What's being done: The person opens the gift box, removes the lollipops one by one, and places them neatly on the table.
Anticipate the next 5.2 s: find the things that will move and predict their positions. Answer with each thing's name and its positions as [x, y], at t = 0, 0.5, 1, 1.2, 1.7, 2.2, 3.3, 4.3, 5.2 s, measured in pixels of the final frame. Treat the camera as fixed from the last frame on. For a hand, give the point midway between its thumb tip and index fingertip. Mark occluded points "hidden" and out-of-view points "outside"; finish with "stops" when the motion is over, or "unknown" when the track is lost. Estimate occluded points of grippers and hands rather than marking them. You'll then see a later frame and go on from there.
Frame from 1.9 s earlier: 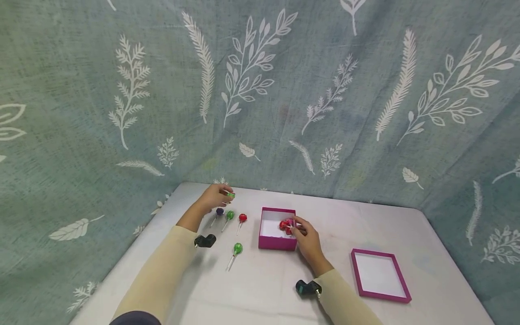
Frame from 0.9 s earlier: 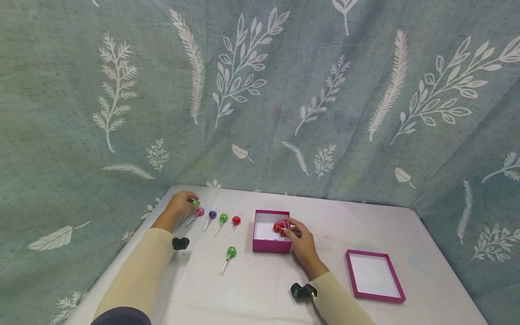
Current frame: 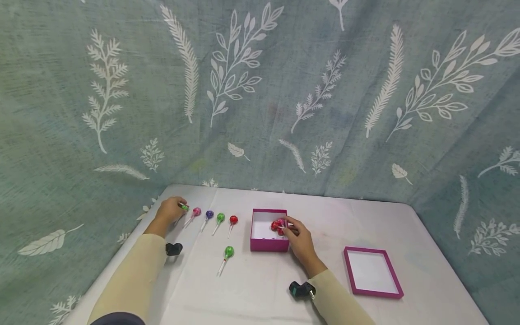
red lollipop: [275, 226] [275, 226] [275, 226] [275, 226] [275, 226] [275, 226] hidden [277, 220] [251, 213]
left hand: [177, 207] [181, 197] [211, 195] [224, 199] [247, 205] [260, 215] [270, 227] [269, 222] [247, 214]

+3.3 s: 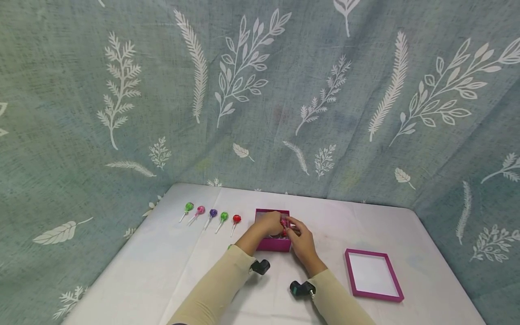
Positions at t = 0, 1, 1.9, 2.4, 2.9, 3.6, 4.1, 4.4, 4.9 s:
red lollipop: hidden [280, 220] [255, 211] [232, 222] [217, 236] [210, 243] stops
left hand: [273, 227] [272, 222] [251, 212] [227, 224] [212, 237] [205, 246] [209, 234] [234, 223] [264, 225]

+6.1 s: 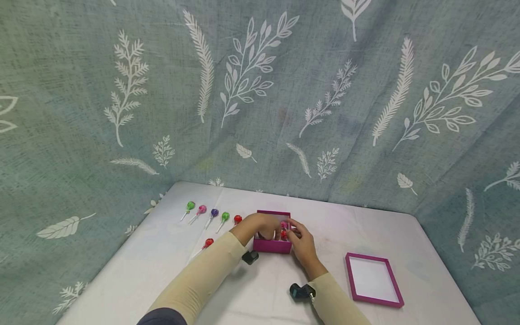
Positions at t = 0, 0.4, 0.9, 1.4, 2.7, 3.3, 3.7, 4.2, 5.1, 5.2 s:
purple lollipop: hidden hidden hidden [279, 219] [227, 206] [209, 221] [201, 232] [197, 235] stops
left hand: [263, 238] [265, 236] [267, 230] [272, 218] [224, 206] [205, 222] [196, 232] [191, 235] [229, 224] [238, 224]

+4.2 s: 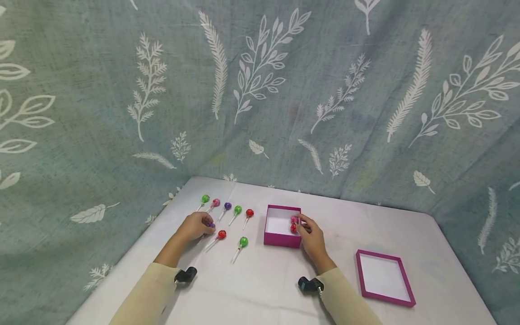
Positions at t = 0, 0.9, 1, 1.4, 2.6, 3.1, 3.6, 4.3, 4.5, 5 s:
red lollipop: [293, 228] [293, 228] [293, 228] [293, 228] hidden hidden [298, 218] [278, 206] [271, 203] [249, 206]
left hand: [205, 226] [241, 217] [249, 217] [267, 217] [287, 225] [288, 223] [288, 221] [273, 206] [266, 203] [245, 207]

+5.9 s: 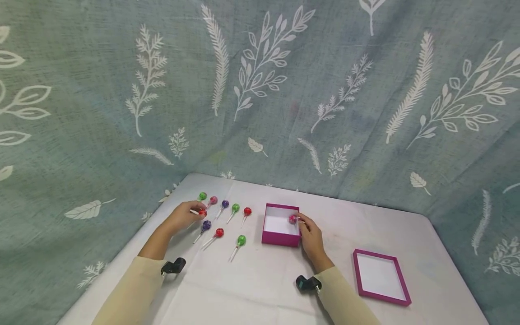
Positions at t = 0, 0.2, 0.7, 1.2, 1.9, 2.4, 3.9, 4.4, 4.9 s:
red lollipop: [202, 213] [198, 217] [195, 220] stops
pink lollipop: [292, 219] [292, 219] [292, 219] [292, 219] [292, 219] [292, 219] [290, 217] [276, 205] [233, 202]
left hand: [197, 211] [192, 217] [190, 218] [188, 212] [258, 204] [282, 210] [279, 216] [270, 208] [228, 202]

